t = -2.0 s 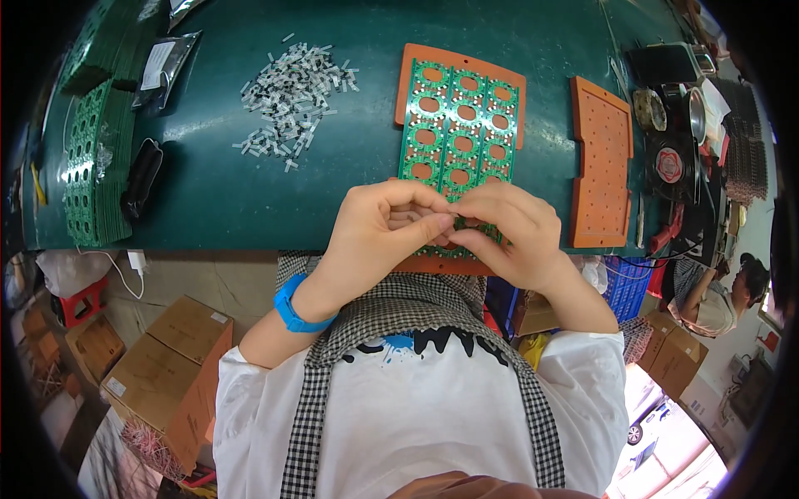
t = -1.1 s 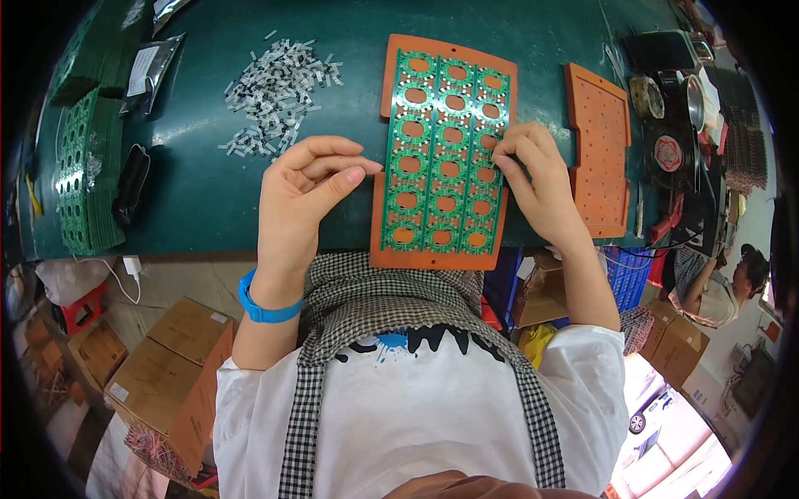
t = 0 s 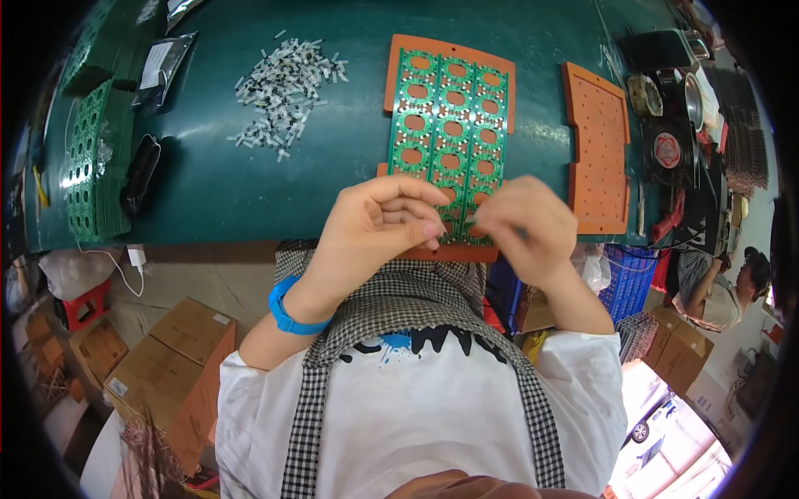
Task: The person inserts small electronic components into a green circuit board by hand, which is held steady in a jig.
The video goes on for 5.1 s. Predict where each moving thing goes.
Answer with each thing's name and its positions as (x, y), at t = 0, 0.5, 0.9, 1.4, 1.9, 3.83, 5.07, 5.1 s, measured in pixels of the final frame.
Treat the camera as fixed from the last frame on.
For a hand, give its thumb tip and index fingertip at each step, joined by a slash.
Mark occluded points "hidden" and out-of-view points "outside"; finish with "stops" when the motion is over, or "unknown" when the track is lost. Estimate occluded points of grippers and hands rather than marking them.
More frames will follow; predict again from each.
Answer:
green circuit board panel: (451, 146) (451, 146) (451, 146) (451, 146) (451, 146) (531, 158) (457, 169) (457, 169)
orange board-holding jig: (453, 51) (453, 51) (453, 51) (453, 51) (453, 51) (482, 65) (457, 70) (457, 70)
left hand: (433, 223)/(439, 197) (407, 198)/(411, 176) (408, 199)/(412, 175) (431, 216)/(435, 185) (422, 212)/(422, 171) (289, 114)/(294, 100) (308, 128)/(297, 117) (308, 127)/(298, 119)
right hand: (476, 215)/(478, 205) (499, 188)/(502, 182) (497, 187)/(500, 182) (482, 216)/(482, 191) (485, 227)/(489, 219) (616, 256)/(608, 221) (445, 68)/(448, 67) (445, 68)/(447, 68)

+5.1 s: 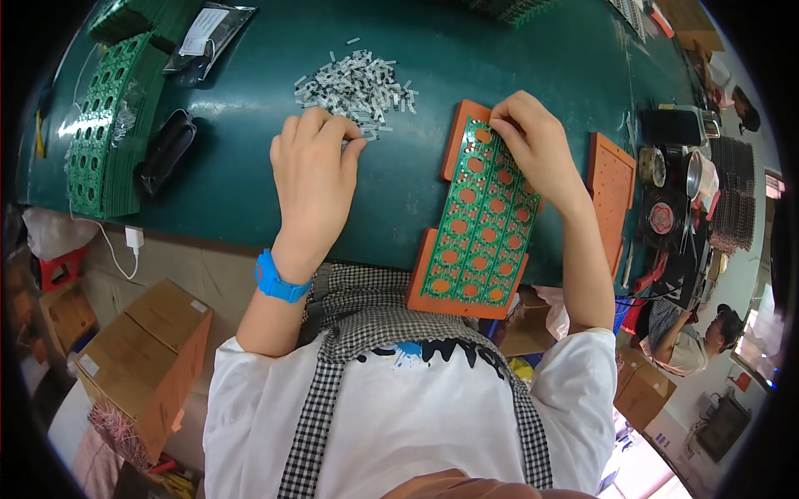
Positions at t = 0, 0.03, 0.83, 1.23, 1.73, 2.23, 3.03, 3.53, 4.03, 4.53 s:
left hand: (358, 147)/(351, 134) (358, 146)/(351, 136) (429, 188)/(437, 149) (401, 168)/(412, 143) (408, 171)/(411, 140) (446, 199)/(449, 171) (383, 152)/(381, 146) (410, 180)/(417, 170) (420, 194)/(426, 181) (444, 216)/(447, 195)
right hand: (498, 121)/(500, 119) (498, 121)/(499, 120) (449, 191)/(448, 173) (495, 151)/(497, 147) (488, 153)/(492, 145) (458, 220)/(462, 210) (480, 182)/(488, 176) (480, 179)/(489, 177) (478, 179)/(491, 177) (463, 234)/(466, 222)

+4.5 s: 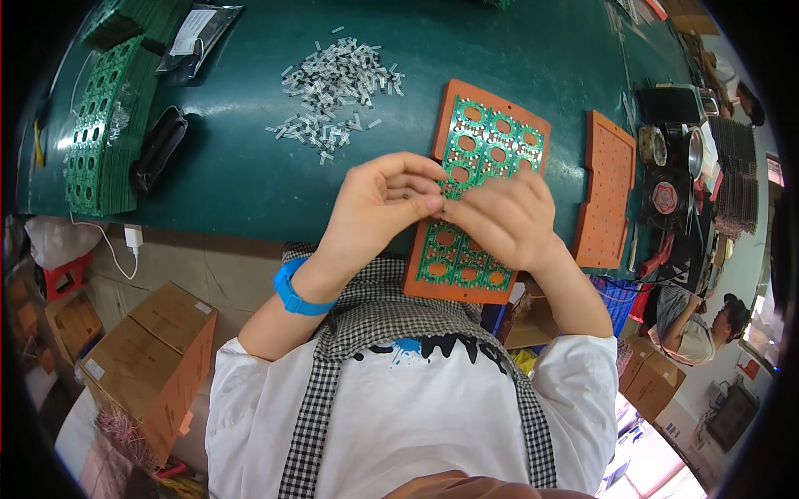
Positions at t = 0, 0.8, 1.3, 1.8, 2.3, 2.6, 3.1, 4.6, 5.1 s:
left hand: (438, 196)/(442, 175) (417, 176)/(425, 159) (431, 193)/(437, 165) (448, 216)/(455, 180) (351, 136)/(345, 132) (375, 151)/(376, 134) (402, 187)/(416, 161) (411, 182)/(420, 173) (417, 195)/(422, 186)
right hand: (460, 214)/(461, 200) (466, 193)/(474, 187) (467, 197)/(469, 188) (460, 222)/(467, 208) (462, 227)/(467, 218) (459, 227)/(468, 218) (458, 227)/(468, 219) (447, 256)/(460, 247) (446, 258)/(460, 249)

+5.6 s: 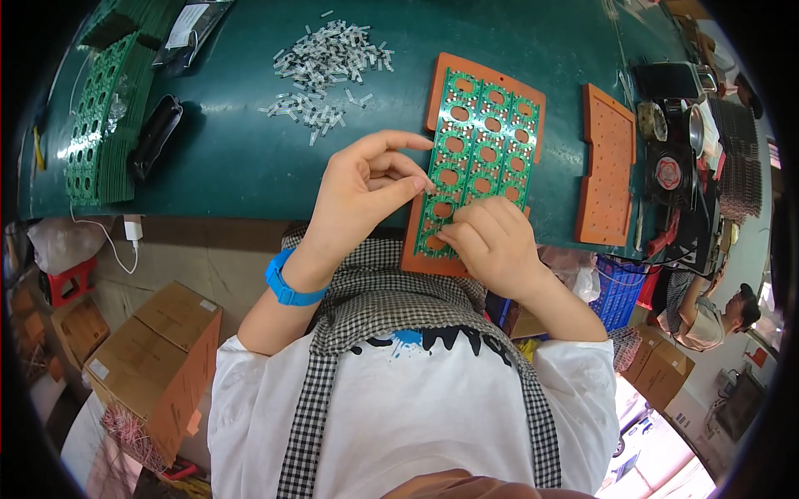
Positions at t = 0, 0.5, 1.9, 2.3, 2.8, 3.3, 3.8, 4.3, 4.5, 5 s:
left hand: (421, 180)/(427, 144) (448, 218)/(463, 185) (417, 164)/(414, 153) (447, 191)/(455, 161) (360, 107)/(366, 98) (366, 112)/(371, 103) (466, 233)/(470, 228) (409, 169)/(420, 153) (419, 175)/(429, 154) (466, 223)/(485, 180)
right hand: (445, 242)/(456, 234) (453, 242)/(465, 228) (474, 248)/(481, 232) (477, 196)/(481, 189) (510, 176)/(498, 167) (503, 193)/(503, 182) (489, 227)/(498, 217) (486, 204)/(495, 199) (482, 208)/(492, 201) (478, 229)/(482, 214)

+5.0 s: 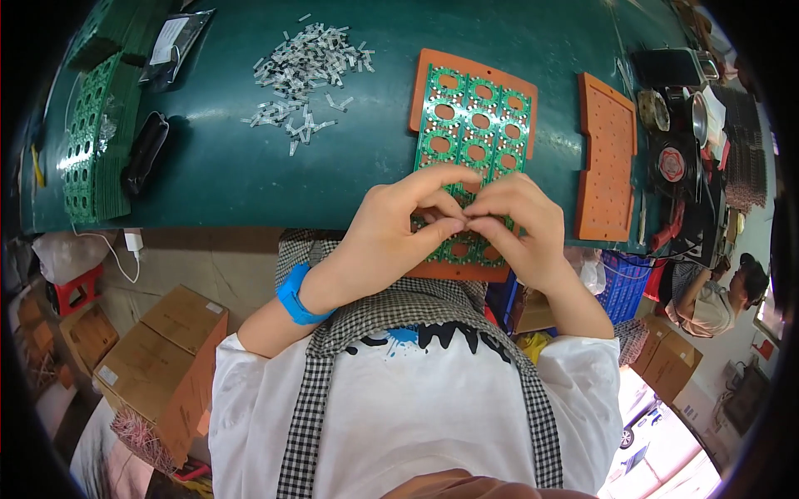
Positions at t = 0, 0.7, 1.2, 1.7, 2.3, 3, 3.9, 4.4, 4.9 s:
left hand: (455, 224)/(473, 179) (313, 134)/(299, 118) (322, 125)/(320, 115) (404, 150)/(407, 114) (437, 167)/(449, 149) (431, 150)/(438, 133) (434, 156)/(437, 131) (450, 166)/(458, 141) (425, 142)/(426, 122)
right hand: (468, 230)/(471, 215) (493, 177)/(495, 170) (489, 176)/(493, 171) (490, 177)/(492, 170) (478, 200)/(480, 180) (489, 143)/(496, 136) (479, 159)/(489, 145) (481, 157)/(481, 150) (495, 110)/(498, 105)

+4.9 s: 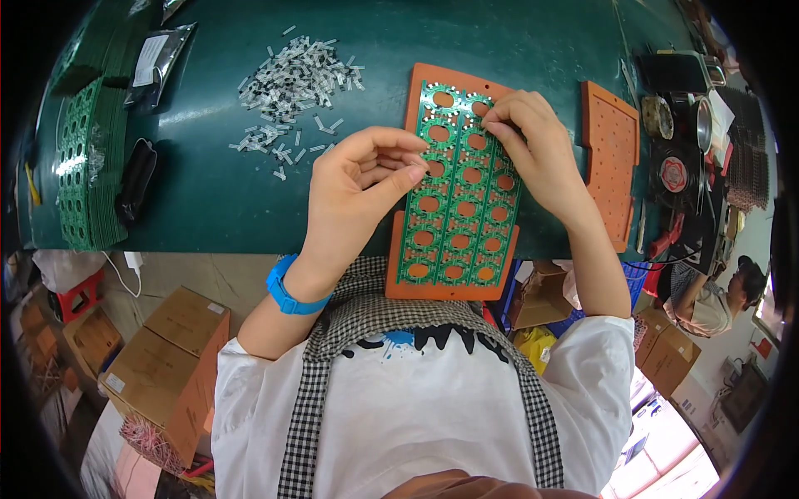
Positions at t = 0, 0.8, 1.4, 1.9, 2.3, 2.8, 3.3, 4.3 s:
left hand: (420, 167)/(421, 144) (390, 168)/(391, 132) (340, 135)/(336, 126) (386, 147)/(385, 110) (420, 163)/(416, 120) (416, 164)/(420, 125) (425, 168)/(425, 123) (340, 122)/(333, 117)
right hand: (493, 125)/(496, 120) (494, 128)/(496, 118) (493, 93)/(498, 90) (495, 98)/(502, 93) (494, 95)/(498, 90) (494, 96)/(494, 89) (482, 127)/(481, 109) (523, 104)/(527, 101)

